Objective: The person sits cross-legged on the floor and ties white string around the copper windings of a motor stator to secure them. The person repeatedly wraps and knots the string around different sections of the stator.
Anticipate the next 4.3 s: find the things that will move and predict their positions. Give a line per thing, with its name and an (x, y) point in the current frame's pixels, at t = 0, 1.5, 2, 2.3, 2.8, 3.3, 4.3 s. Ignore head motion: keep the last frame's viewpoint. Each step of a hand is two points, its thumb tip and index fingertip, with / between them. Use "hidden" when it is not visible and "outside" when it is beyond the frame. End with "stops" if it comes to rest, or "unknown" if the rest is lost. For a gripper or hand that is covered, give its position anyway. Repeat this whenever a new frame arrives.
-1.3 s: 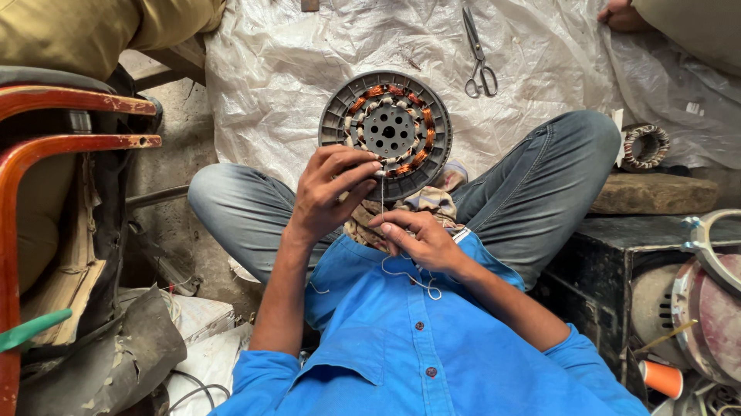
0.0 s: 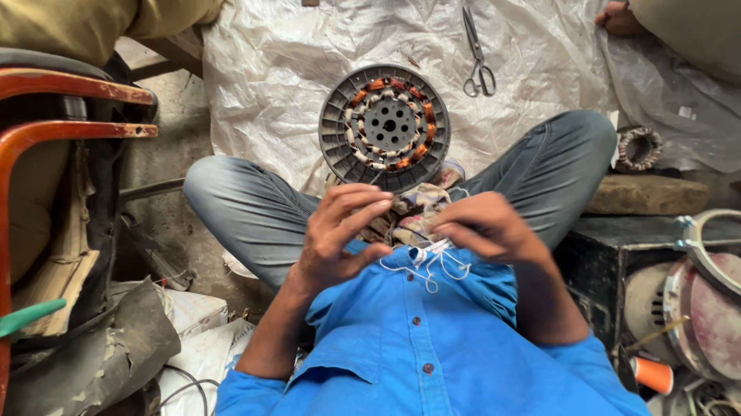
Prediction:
white string: (423, 257) (395, 228) (385, 177) (386, 207) (398, 161) (380, 191) (397, 201)
left hand: (395, 250)/(387, 203) (399, 241)/(401, 198) (288, 167)/(265, 142) (377, 215)/(379, 195) (369, 201)/(355, 168) (339, 205)/(336, 201) (398, 199)/(396, 185)
right hand: (445, 230)/(438, 227) (398, 225)/(396, 217) (432, 203)/(429, 193) (402, 214)/(400, 207) (424, 203)/(422, 192) (447, 182)/(443, 166) (411, 204)/(403, 194)

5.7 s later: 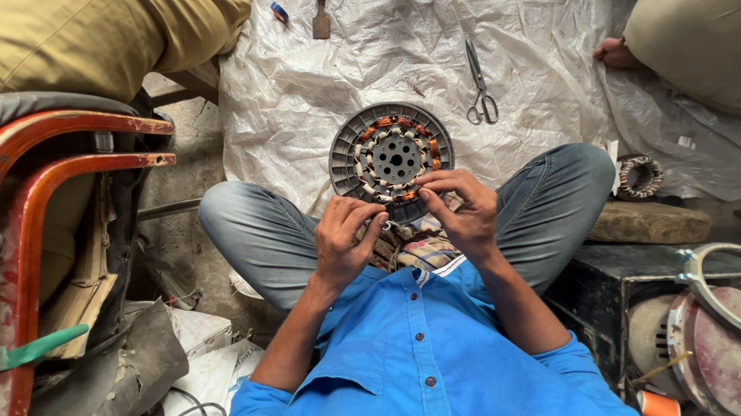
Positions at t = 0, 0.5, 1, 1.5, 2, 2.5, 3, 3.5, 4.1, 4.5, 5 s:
white string: (389, 217) (390, 213) (389, 216) (390, 207) (389, 207) (390, 205) (386, 218) (398, 257) (388, 248) (376, 222) (378, 204)
left hand: (385, 216)/(381, 209) (386, 210)/(379, 205) (384, 210)/(378, 205) (385, 208)/(377, 200) (387, 208)/(380, 196) (389, 209)/(386, 203) (392, 234)/(387, 231) (404, 247)/(395, 241) (394, 278)/(395, 274) (384, 231)/(375, 197) (357, 226)/(376, 223)
right hand: (422, 192)/(425, 188) (423, 192)/(424, 192) (422, 184)/(426, 183) (408, 188)/(413, 181) (415, 188)/(408, 180) (403, 193)/(400, 183) (413, 209)/(418, 188) (379, 315)/(369, 311) (407, 245)/(399, 227) (404, 218)/(406, 217) (466, 218)/(461, 212)

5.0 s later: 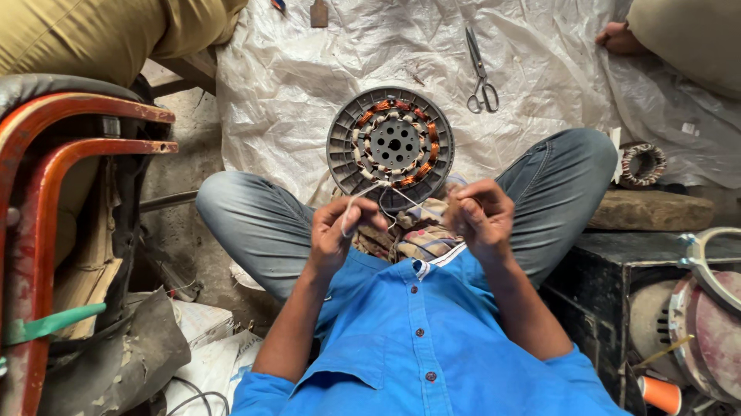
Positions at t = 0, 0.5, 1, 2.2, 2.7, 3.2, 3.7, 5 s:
white string: (376, 191) (403, 193) (385, 220) (406, 248) (400, 244) (419, 285) (408, 259) (411, 262)
left hand: (355, 212)/(374, 210) (393, 223)/(399, 213) (385, 260)/(394, 243) (394, 238)/(400, 207) (401, 251)/(413, 245) (396, 233)/(404, 205) (405, 252)/(416, 244) (401, 251)/(415, 243)
right hand: (465, 203)/(461, 198) (521, 190)/(537, 171) (400, 200)/(410, 192) (429, 296)/(431, 295) (409, 207)/(399, 210) (477, 378)/(471, 370) (413, 207)/(402, 212) (396, 213)/(386, 214)

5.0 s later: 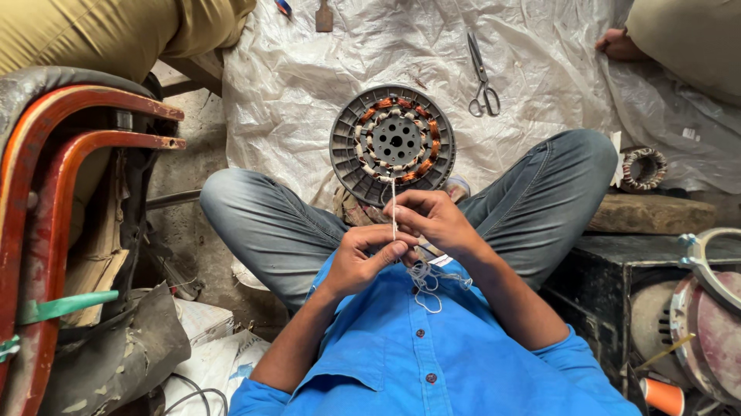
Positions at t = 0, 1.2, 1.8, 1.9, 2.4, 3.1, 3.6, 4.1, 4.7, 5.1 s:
left hand: (401, 246)/(414, 238) (387, 215)/(384, 195) (411, 263)/(417, 249) (415, 279)/(421, 267) (365, 213)/(378, 196) (366, 199)/(375, 182) (309, 334)/(279, 306) (323, 350)/(286, 317) (304, 340)/(283, 324) (307, 343)/(282, 324)
right hand: (397, 209)/(387, 210) (420, 260)/(415, 255) (412, 225)/(409, 240) (409, 222)/(402, 231) (396, 217)/(386, 215) (397, 223)/(386, 219) (395, 225)/(385, 219) stops

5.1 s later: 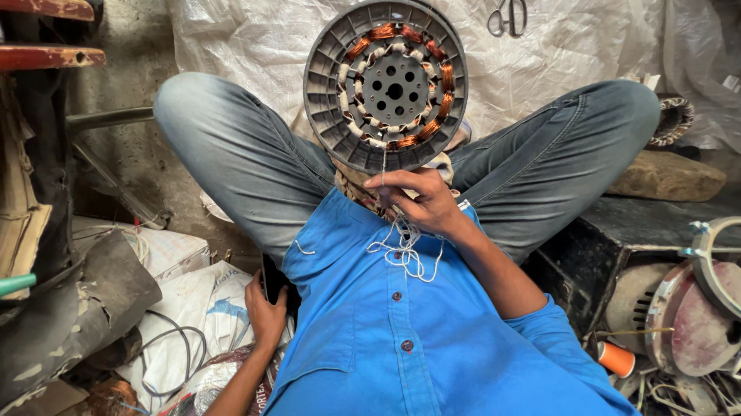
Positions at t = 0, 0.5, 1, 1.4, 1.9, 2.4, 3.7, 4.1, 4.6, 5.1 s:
white string: (402, 239) (402, 241) (402, 240) (401, 239) (400, 242) (408, 246) (399, 210) (460, 217) (454, 228) (441, 230)
black mobile phone: (273, 278) (270, 282) (268, 283) (275, 285) (286, 296) hidden hidden hidden hidden hidden
left hand: (285, 287)/(258, 268) (276, 292)/(251, 269) (272, 291)/(245, 273) (287, 288)/(251, 272) (240, 241)/(228, 239) (392, 203)/(408, 182) (307, 213)/(303, 221) (383, 239)/(383, 230) (437, 228)/(437, 209) (400, 209)/(407, 212)
right hand: (386, 194)/(370, 182) (390, 193)/(371, 181) (390, 194)/(370, 181) (389, 192)/(371, 180) (382, 201)/(371, 192) (413, 224)/(406, 218) (481, 186)/(478, 174) (516, 162)/(528, 144) (472, 194)/(494, 177) (512, 169)/(531, 152)

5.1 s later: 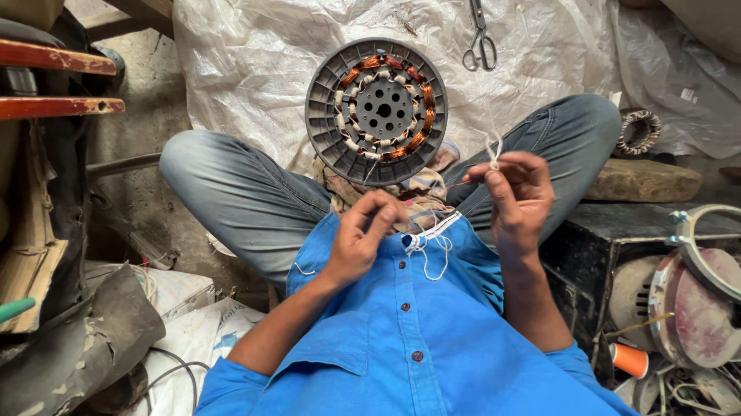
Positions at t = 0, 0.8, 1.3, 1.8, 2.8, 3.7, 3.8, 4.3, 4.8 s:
white string: (434, 231) (411, 225) (411, 225) (412, 225) (416, 226) (414, 228) (413, 229) (416, 230) (419, 232)
left hand: (395, 213)/(401, 217) (366, 189)/(377, 195) (376, 172)/(361, 166) (370, 165)/(361, 163) (386, 179)/(381, 176) (366, 170)/(359, 162) (366, 173)/(363, 164) (359, 161)/(354, 148) (371, 174)/(374, 163)
right hand: (492, 172)/(506, 155) (405, 194)/(413, 187) (420, 147)/(423, 145) (411, 143)/(414, 140) (418, 171)/(421, 165) (411, 149)/(415, 148) (409, 150)/(413, 149) (393, 145)/(396, 137) (393, 144)/(395, 138)

